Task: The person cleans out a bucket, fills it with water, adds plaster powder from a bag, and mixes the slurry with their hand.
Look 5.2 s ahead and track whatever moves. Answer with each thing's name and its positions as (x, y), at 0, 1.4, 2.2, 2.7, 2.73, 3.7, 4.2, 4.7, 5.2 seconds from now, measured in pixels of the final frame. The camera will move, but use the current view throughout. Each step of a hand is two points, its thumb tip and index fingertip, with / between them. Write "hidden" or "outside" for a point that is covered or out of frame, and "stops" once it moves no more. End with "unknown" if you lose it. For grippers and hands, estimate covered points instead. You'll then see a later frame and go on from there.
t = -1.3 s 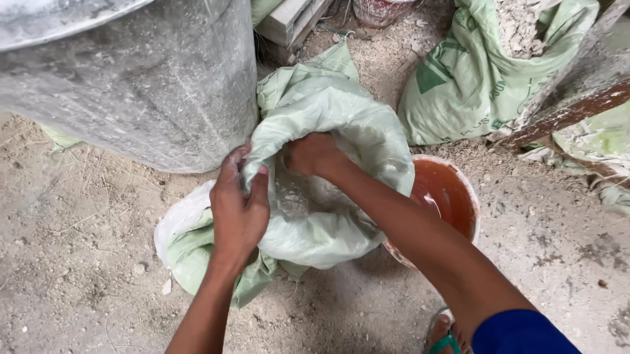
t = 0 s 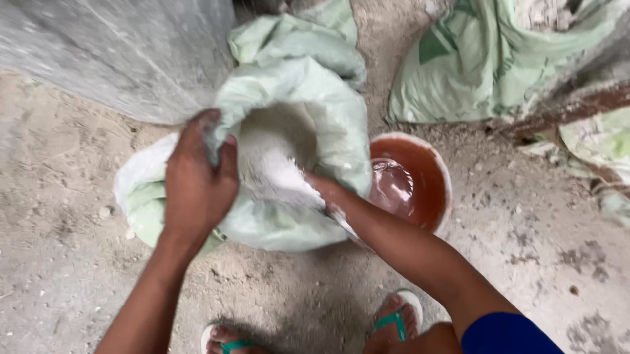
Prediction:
left hand: (230, 149)/(220, 122) (233, 147)/(209, 114) (235, 148)/(227, 104) (235, 143)/(224, 106) (236, 143)/(226, 108) (237, 151)/(257, 120) (221, 153)/(241, 122) (225, 153)/(244, 124) (239, 155)/(260, 129)
right hand: (298, 194)/(288, 187) (411, 184)/(407, 165) (260, 181)/(260, 182) (340, 146)/(322, 154) (349, 144)/(332, 151) (337, 136)/(329, 136) (275, 183)/(291, 170) (244, 156)/(263, 142) (280, 186)/(273, 185)

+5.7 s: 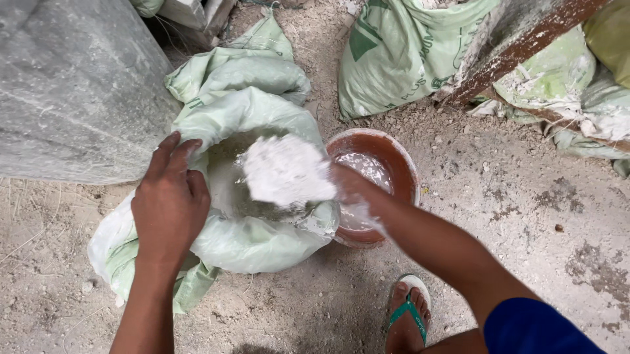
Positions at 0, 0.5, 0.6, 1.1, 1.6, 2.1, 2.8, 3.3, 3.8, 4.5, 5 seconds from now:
left hand: (187, 180)/(201, 151) (182, 180)/(192, 148) (182, 181)/(189, 147) (165, 177)/(175, 149) (164, 184)/(174, 158) (175, 179)/(188, 151) (178, 184)/(188, 146) (173, 169)/(165, 157) (159, 171)/(154, 152) (180, 173)/(173, 150) (186, 163)/(180, 141)
right hand: (257, 171)/(256, 169) (374, 166)/(373, 165) (371, 161)/(373, 164) (312, 173)/(314, 168) (295, 186)/(295, 182) (278, 190)/(270, 185) (378, 155)/(366, 166) (252, 197)/(244, 183) (257, 212)/(262, 192) (252, 226)/(230, 229) (289, 203)/(285, 191)

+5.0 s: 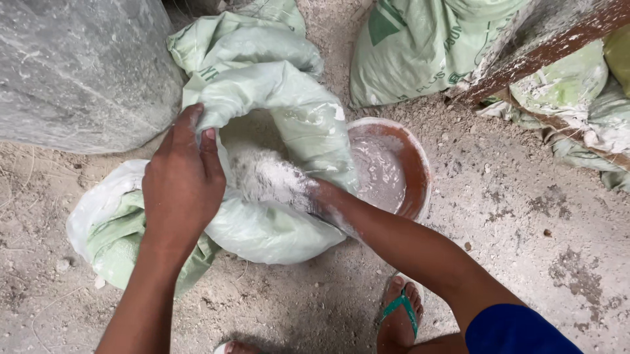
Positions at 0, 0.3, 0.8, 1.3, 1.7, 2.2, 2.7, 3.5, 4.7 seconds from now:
left hand: (206, 139)/(199, 113) (203, 139)/(198, 116) (201, 145)/(191, 119) (198, 150)/(191, 126) (197, 159)/(192, 133) (199, 155)/(196, 130) (196, 156)/(191, 132) (203, 154)/(197, 129) (199, 153)/(190, 126)
right hand: (298, 191)/(293, 177) (347, 173)/(339, 166) (386, 157)/(380, 164) (316, 165)/(315, 148) (229, 192)/(235, 179) (252, 193)/(247, 189) (381, 187)/(374, 183) (279, 187)/(265, 166) (380, 174)/(368, 154)

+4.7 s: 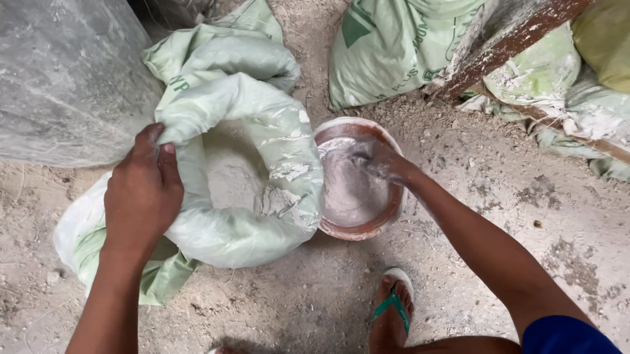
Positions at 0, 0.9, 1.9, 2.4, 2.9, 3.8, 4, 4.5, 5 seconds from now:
orange plastic bucket: (353, 178) (360, 180) (466, 222) outside hidden hidden hidden hidden hidden
left hand: (169, 158)/(161, 134) (317, 263)/(350, 241) (403, 257)/(396, 252) unknown
right hand: (359, 173)/(347, 154) (368, 206)/(345, 184) (501, 210)/(498, 219) unknown

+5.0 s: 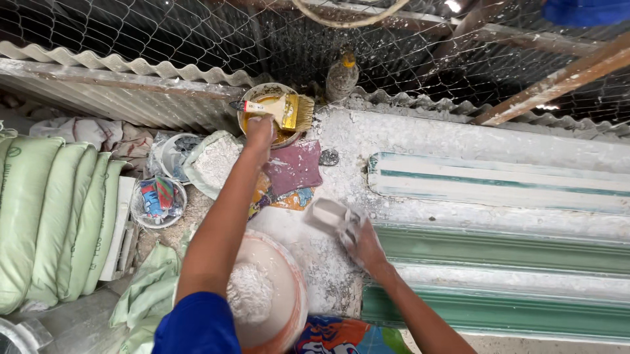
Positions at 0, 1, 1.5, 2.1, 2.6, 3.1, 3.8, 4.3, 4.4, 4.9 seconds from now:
small white rectangular plastic tub: (327, 215) (305, 243) stops
wide paintbrush with black-tipped wooden handle: (280, 110) (279, 106) (320, 112) (500, 344) (403, 336) (361, 323) (598, 343) outside outside outside
left hand: (273, 118)/(273, 119) (286, 109)/(281, 116) (315, 110)/(316, 99) outside/(510, 347) (394, 343)/(409, 329) (352, 331)/(359, 318) (578, 343)/(584, 336) outside outside outside
right hand: (337, 238)/(340, 226) (352, 244)/(346, 229) (425, 297)/(424, 283) outside outside outside outside outside outside outside

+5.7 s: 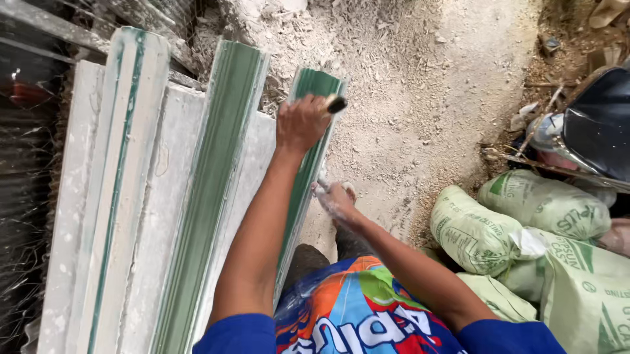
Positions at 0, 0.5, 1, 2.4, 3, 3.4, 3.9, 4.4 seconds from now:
wide paintbrush with black-tipped wooden handle: (326, 104) (305, 54) (278, 174) (222, 300) (251, 254) (222, 326) outside (264, 264)
left hand: (335, 116)/(324, 110) (316, 56)/(305, 30) (286, 178)/(275, 161) (231, 302)/(212, 294) (259, 260)/(250, 233) (224, 328)/(220, 303) outside (272, 256)/(260, 245)
right hand: (310, 195)/(315, 198) (310, 201)/(310, 208) (321, 175)/(325, 165) (350, 326)/(349, 307) (313, 225)/(311, 217) (325, 210)/(321, 190) (336, 208)/(332, 192) (367, 195)/(356, 183)

